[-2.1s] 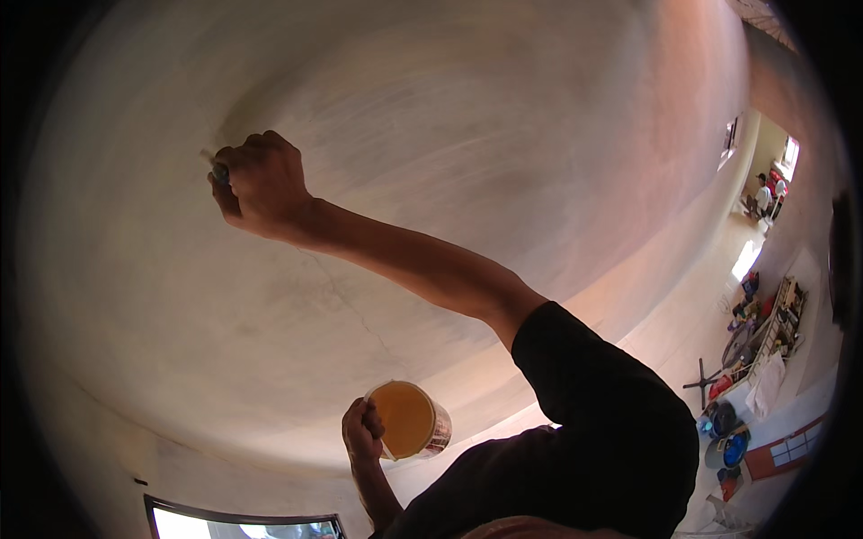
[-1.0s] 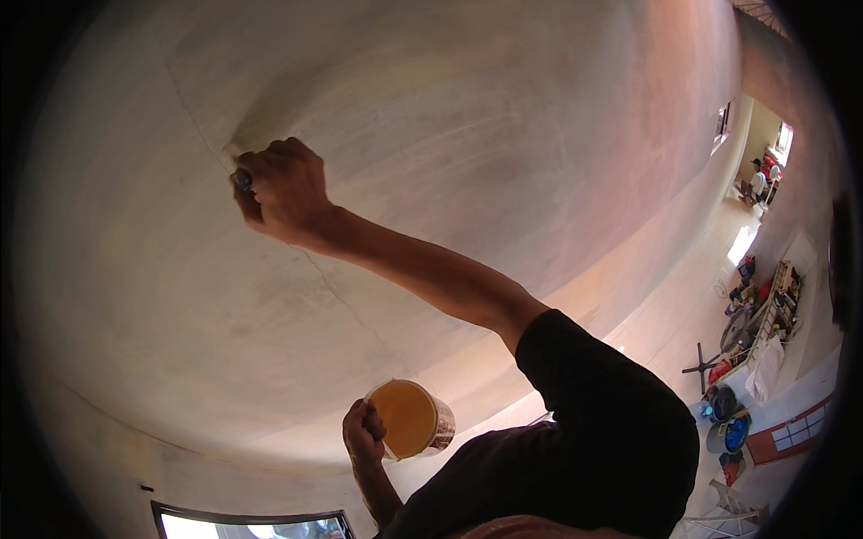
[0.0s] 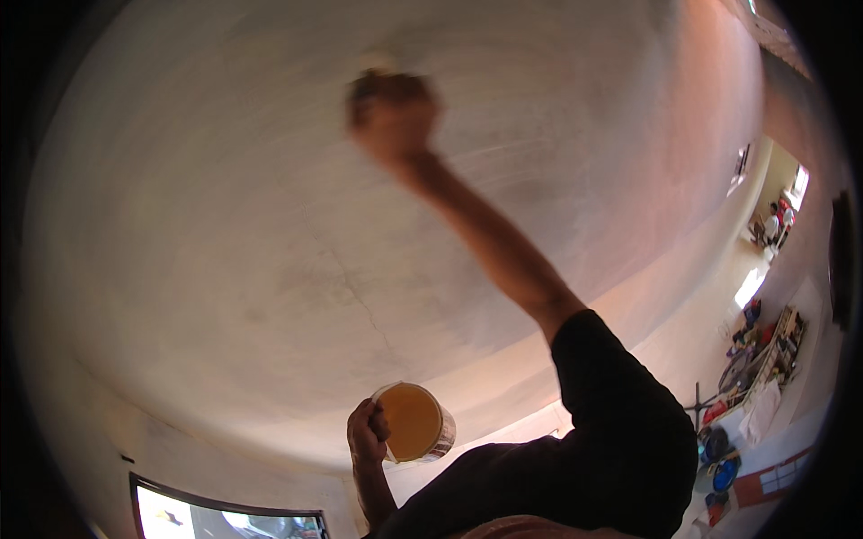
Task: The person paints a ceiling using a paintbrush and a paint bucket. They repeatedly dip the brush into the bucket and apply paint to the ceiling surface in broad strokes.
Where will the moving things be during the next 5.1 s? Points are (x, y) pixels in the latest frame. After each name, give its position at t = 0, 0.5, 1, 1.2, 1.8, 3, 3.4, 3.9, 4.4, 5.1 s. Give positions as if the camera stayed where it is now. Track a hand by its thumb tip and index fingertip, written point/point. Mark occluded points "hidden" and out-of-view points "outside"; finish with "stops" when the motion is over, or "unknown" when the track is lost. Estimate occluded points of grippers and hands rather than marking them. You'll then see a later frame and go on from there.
paintbrush: (374, 78) (437, 42) (601, 70) (464, 112) (525, 81) (426, 404) (427, 408) (431, 399) (425, 393) (425, 416)
small paint bucket: (413, 422) (414, 424) (412, 420) (414, 420) (413, 421) (394, 422) (394, 421) (403, 417) (418, 413) (422, 411)
left hand: (366, 403)/(378, 408) (367, 403)/(377, 410) (368, 402)/(378, 409) (372, 401)/(383, 407) (367, 402)/(378, 410) (383, 392)/(399, 400) (385, 392)/(401, 399) (388, 391)/(404, 397) (385, 399)/(401, 402) (390, 394)/(405, 398)
right hand: (362, 92)/(366, 89) (450, 36)/(453, 38) (619, 75)/(620, 75) (494, 110)/(496, 108) (550, 79)/(550, 80) (425, 411)/(425, 402) (429, 413)/(423, 405) (430, 409)/(428, 398) (434, 401)/(433, 393) (425, 413)/(431, 406)

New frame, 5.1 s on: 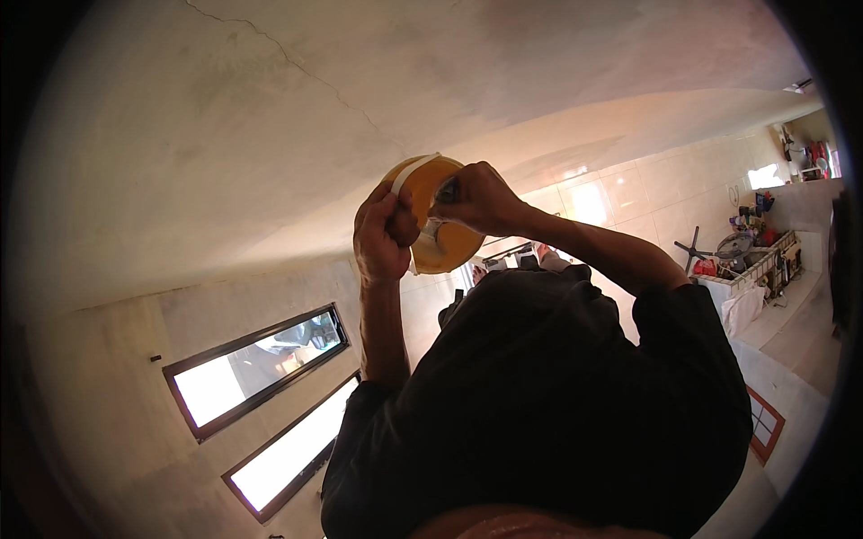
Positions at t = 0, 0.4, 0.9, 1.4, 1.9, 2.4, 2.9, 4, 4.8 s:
paintbrush: (436, 220) (437, 188) (440, 201) (428, 191) outside hidden hidden hidden hidden
small paint bucket: (431, 216) (432, 220) (424, 225) (419, 226) (424, 219) (413, 221) (423, 225) stops
left hand: (384, 194)/(405, 198) (382, 203)/(402, 206) (375, 200)/(395, 201) (374, 207)/(391, 214) (357, 203)/(374, 207) (345, 207)/(361, 209) (359, 208)/(373, 212) (357, 211)/(373, 214) (363, 208)/(382, 213)
right hand: (436, 216)/(443, 203) (447, 203)/(448, 191) (440, 208)/(444, 192) (438, 203)/(435, 186) (609, 5)/outside unknown

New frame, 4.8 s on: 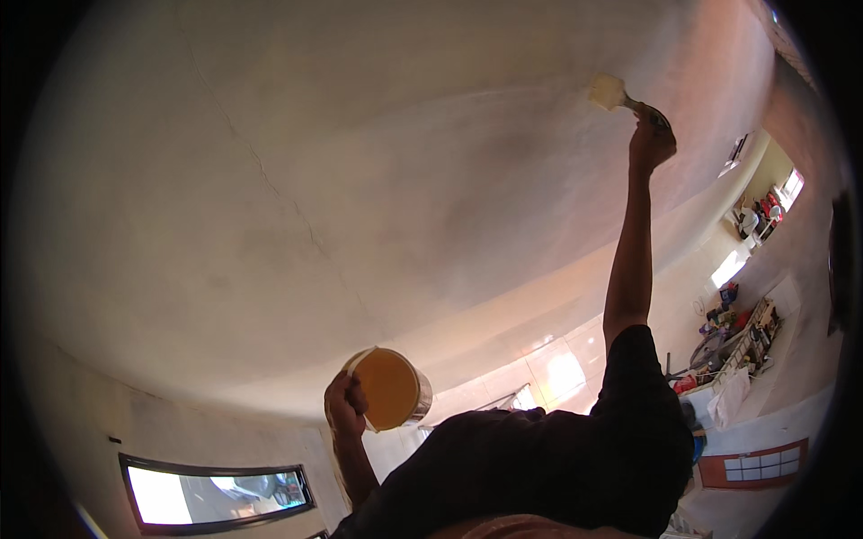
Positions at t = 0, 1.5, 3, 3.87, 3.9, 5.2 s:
paintbrush: (628, 102) (404, 379) (406, 382) (403, 385) (402, 384) (629, 118)
left hand: (343, 375)/(356, 380) (360, 369)/(374, 377) (366, 363)/(378, 370) (363, 366)/(375, 373) (364, 366)/(376, 373) (330, 379)/(341, 384)
right hand: (641, 105)/(641, 107) (407, 385)/(402, 377) (404, 387)/(405, 377) (407, 383)/(407, 372) (408, 382)/(407, 371) (637, 123)/(641, 124)

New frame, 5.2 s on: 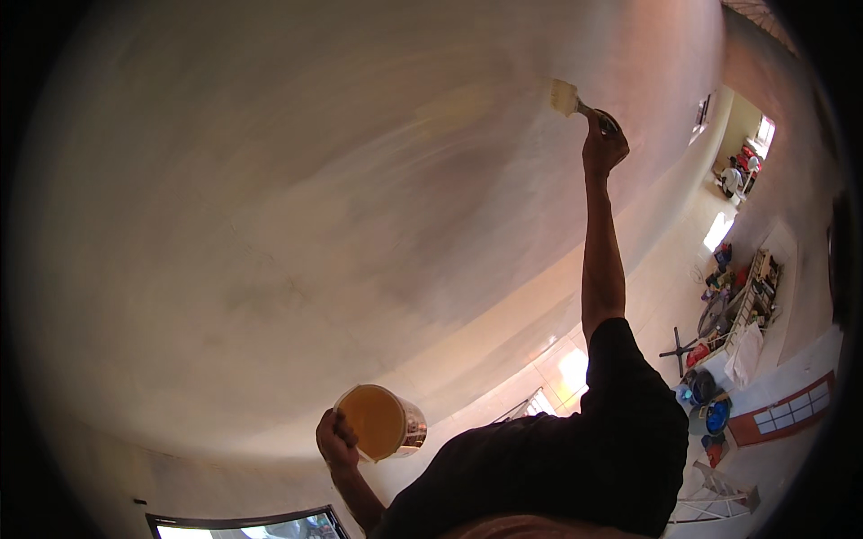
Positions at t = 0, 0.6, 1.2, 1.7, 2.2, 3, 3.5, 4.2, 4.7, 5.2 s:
paintbrush: (580, 106) (286, 220) (543, 110) (282, 248) (598, 131) (393, 393) (403, 400) (402, 401) (399, 396) (400, 410)
small paint bucket: (380, 422) (382, 421) (381, 425) (380, 426) (381, 423) (367, 422) (372, 422) (383, 409) (393, 409) (392, 407)
left hand: (330, 413)/(341, 416) (333, 409)/(342, 414) (334, 416)/(344, 420) (328, 416)/(338, 419) (337, 415)/(348, 418) (343, 406)/(357, 411) (356, 394)/(370, 402) stops
right hand: (588, 110)/(593, 110) (303, 230)/(304, 221) (548, 117)/(555, 112) (292, 260)/(294, 250) (606, 131)/(608, 132) (401, 385)/(401, 376) (404, 405)/(407, 398) (404, 410)/(402, 399) (404, 400)/(406, 397) (401, 407)/(402, 396)

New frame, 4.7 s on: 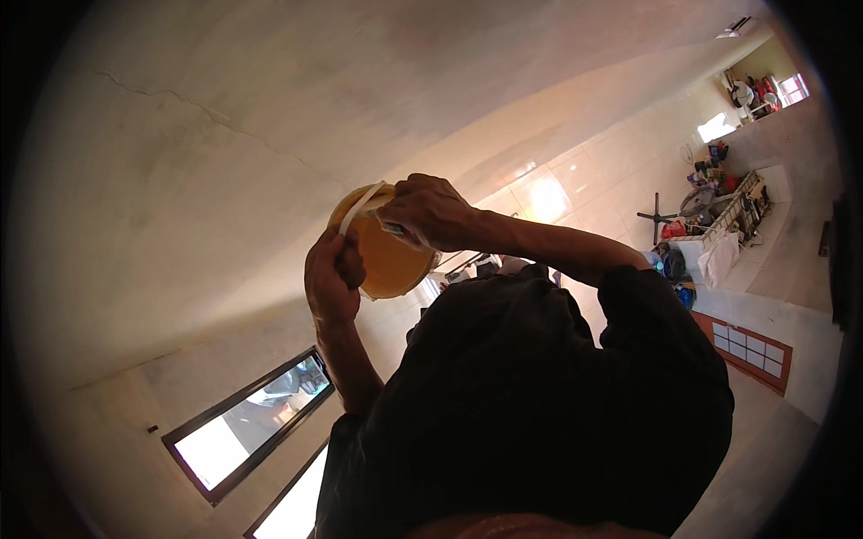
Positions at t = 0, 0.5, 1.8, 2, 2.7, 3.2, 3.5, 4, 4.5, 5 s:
paintbrush: (391, 224) (393, 244) (394, 215) (400, 237) (397, 220) (469, 90) outside outside outside outside
left hand: (333, 233)/(355, 234) (336, 229)/(356, 230) (341, 226)/(361, 227) (342, 223)/(359, 226) (341, 227)/(359, 232) (315, 237)/(331, 239) (316, 235)/(332, 236) (317, 244)/(331, 246) (310, 248)/(322, 249) (312, 250)/(326, 250)
right hand: (397, 229)/(400, 225) (395, 240)/(395, 223) (405, 224)/(400, 211) (405, 242)/(403, 227) (406, 226)/(400, 211) (517, 87)/(509, 72) outside outside outside outside

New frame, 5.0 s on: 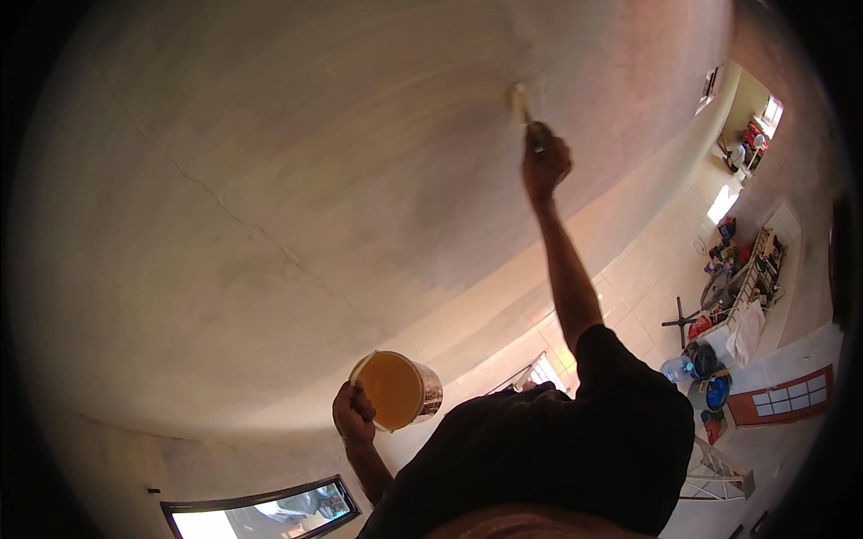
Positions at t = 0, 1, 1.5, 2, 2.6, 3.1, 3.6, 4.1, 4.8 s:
paintbrush: (527, 120) (587, 124) (426, 350) (416, 373) (413, 373) (413, 380) (410, 365) (408, 371) (469, 195)
small paint bucket: (396, 389) (392, 388) (381, 399) (389, 394) (392, 387) stops
left hand: (348, 386)/(359, 387) (351, 383)/(363, 388) (362, 375)/(378, 380) (369, 371)/(383, 376) (371, 374)/(386, 378) (368, 375)/(383, 378) (367, 377)/(381, 380) (368, 374)/(382, 378) (351, 376)/(365, 378)
right hand: (529, 131)/(534, 123) (600, 128)/(602, 126) (439, 336)/(435, 326) (418, 378)/(419, 371) (416, 378)/(414, 371) (415, 388)/(413, 380) (420, 375)/(412, 365) (412, 379)/(408, 367) (496, 202)/(497, 191)

